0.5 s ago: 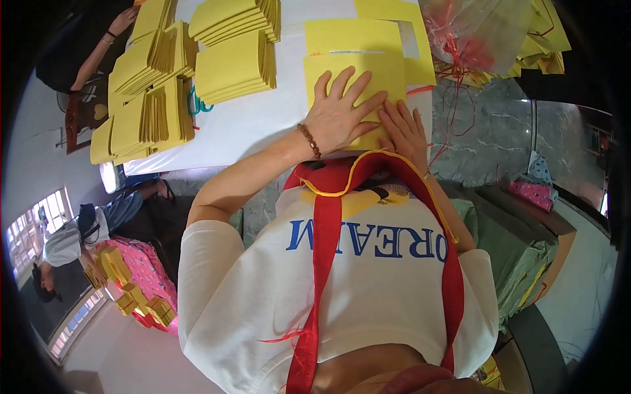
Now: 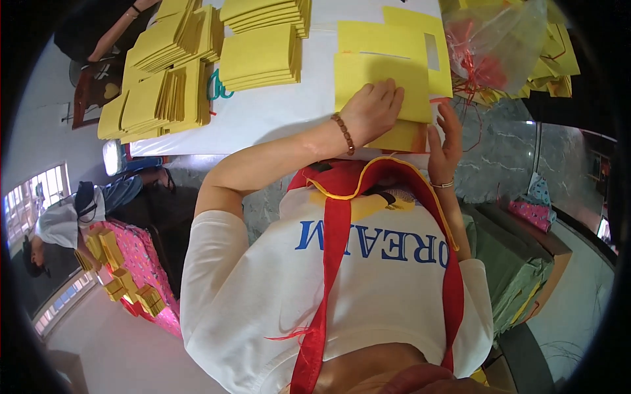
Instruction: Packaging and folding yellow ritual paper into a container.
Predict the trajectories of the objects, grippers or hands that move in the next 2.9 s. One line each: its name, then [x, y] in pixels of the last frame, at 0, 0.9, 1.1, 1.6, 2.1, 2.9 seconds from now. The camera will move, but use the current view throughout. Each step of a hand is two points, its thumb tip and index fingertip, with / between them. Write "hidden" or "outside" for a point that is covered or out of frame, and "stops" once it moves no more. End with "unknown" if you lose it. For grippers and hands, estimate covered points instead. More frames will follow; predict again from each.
folded yellow ritual paper sheet: [382, 86] [261, 50] stops
left hand: [385, 110]/[400, 89] [265, 71]/[273, 51] [276, 81]/[274, 54] [271, 77]/[270, 48] [359, 146]/[375, 132] [357, 122]/[357, 123]
right hand: [429, 128]/[437, 107] [437, 121]/[439, 111] [438, 121]/[441, 110] [438, 119]/[439, 105] [424, 116]/[422, 107] [434, 114]/[419, 108]

